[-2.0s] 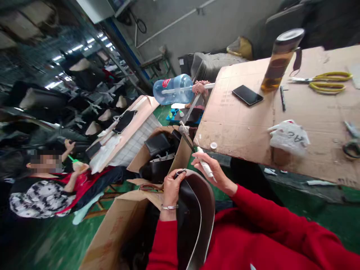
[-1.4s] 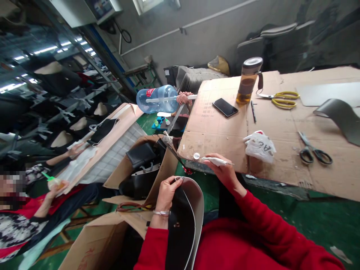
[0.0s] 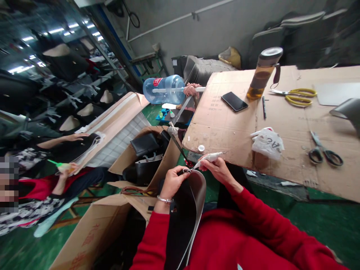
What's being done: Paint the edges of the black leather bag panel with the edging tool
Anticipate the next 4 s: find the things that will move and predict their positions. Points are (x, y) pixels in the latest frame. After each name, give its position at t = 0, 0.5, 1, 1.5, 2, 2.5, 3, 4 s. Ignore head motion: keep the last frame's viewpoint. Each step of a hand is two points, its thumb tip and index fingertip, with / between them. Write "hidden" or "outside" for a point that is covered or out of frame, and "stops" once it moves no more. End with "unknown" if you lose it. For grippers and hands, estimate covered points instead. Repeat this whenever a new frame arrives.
white edging tool: (209, 157) (210, 158) (223, 153) (217, 156) (223, 151) (210, 160) (205, 161) (198, 177)
left hand: (190, 173)/(191, 171) (191, 173)/(191, 174) (187, 170)/(189, 171) (185, 169)/(186, 169) (185, 171)/(184, 171) (184, 173)/(184, 171) (184, 174)/(184, 173) (181, 175)/(181, 175)
right hand: (201, 161)/(199, 163) (201, 161)/(199, 164) (214, 153)/(212, 152) (209, 156)/(208, 153) (213, 151)/(212, 149) (201, 164)/(198, 164) (198, 164)/(196, 166) (192, 179)/(189, 172)

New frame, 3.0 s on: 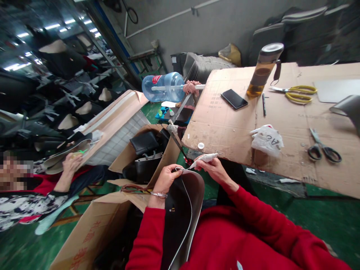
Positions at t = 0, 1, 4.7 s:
white edging tool: (205, 158) (198, 174) (151, 197)
black leather bag panel: (182, 218) (183, 217) (149, 150)
right hand: (197, 162)/(195, 163) (191, 177)/(188, 169) (146, 204)/(146, 197)

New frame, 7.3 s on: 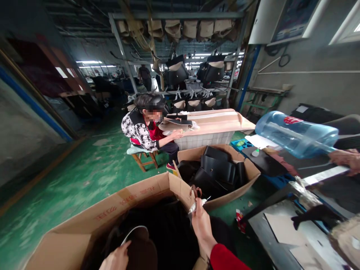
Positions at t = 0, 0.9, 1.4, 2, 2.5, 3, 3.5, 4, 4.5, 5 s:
white edging tool: (196, 205) outside outside outside outside outside outside outside outside outside
black leather bag panel: (139, 249) hidden hidden outside outside outside outside outside outside outside
left hand: (121, 253)/(130, 245) outside outside outside unknown
right hand: (198, 212)/(195, 200) outside outside outside outside outside outside outside outside outside

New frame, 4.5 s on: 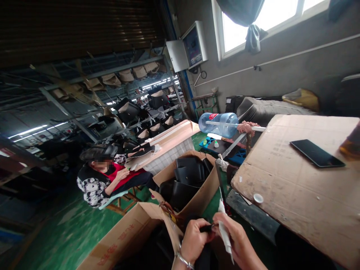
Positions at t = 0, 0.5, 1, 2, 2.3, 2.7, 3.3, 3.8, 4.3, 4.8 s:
white edging tool: (224, 231) (258, 233) (301, 219) (296, 216) (272, 220) (271, 220) (276, 215) (314, 221) (294, 214) (305, 215)
black leather bag panel: (209, 255) (227, 269) (238, 267) outside outside outside outside outside outside outside
left hand: (215, 235)/(217, 234) (223, 228)/(224, 228) (232, 220)/(230, 219) (236, 228)/(235, 226) (238, 231)/(238, 230) (239, 232)/(239, 231) (240, 237)/(241, 243) (240, 233)/(242, 234) (240, 231)/(242, 232) (236, 227)/(236, 223)
right hand: (214, 228)/(215, 228) (241, 223)/(237, 209) (280, 210)/(280, 206) (285, 209)/(277, 213) (262, 216)/(257, 221) (260, 219)/(256, 222) (263, 210)/(263, 225) (295, 213)/(291, 209) (277, 208)/(274, 204) (285, 208)/(282, 204)

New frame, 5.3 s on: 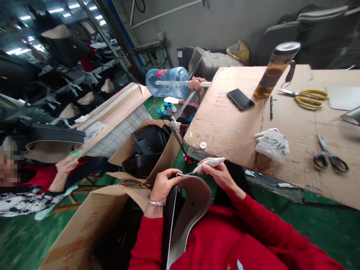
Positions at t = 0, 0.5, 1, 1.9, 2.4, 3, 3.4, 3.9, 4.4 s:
white edging tool: (210, 163) (205, 164) (210, 162) (200, 180) (201, 181) (209, 174) (193, 173) (176, 183) (177, 182)
black leather bag panel: (184, 214) (184, 217) (185, 218) (184, 220) (182, 222) (142, 193) (149, 180) (150, 189) (151, 192)
left hand: (183, 178)/(182, 173) (182, 179)/(182, 175) (182, 179)/(180, 175) (178, 180)/(178, 174) (178, 181)/(179, 181) (90, 195)/(82, 197) (112, 193)/(107, 197) (110, 197)/(109, 199) (114, 196)/(113, 197)
right hand: (202, 166)/(199, 167) (198, 168)/(195, 169) (201, 165)/(198, 166) (189, 182)/(188, 175) (189, 181)/(188, 176) (198, 170)/(199, 167) (185, 175)/(183, 167) (180, 182)/(170, 182) (179, 184)/(171, 182)

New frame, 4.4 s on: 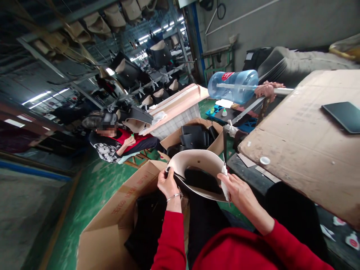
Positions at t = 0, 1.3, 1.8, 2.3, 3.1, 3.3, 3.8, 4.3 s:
white edging tool: (224, 182) (227, 176) (230, 186) (235, 182) (234, 179) (237, 180) (316, 183) (300, 174)
black leather bag panel: (198, 178) (194, 225) (199, 220) (199, 219) (211, 226) (214, 227) (222, 213) (224, 211)
right hand: (226, 185)/(218, 179) (220, 184)/(222, 175) (227, 190)/(224, 188) (228, 182)/(227, 181) (226, 180)/(228, 177) (232, 178)/(230, 175) (294, 170)/(290, 166) (283, 166)/(281, 165)

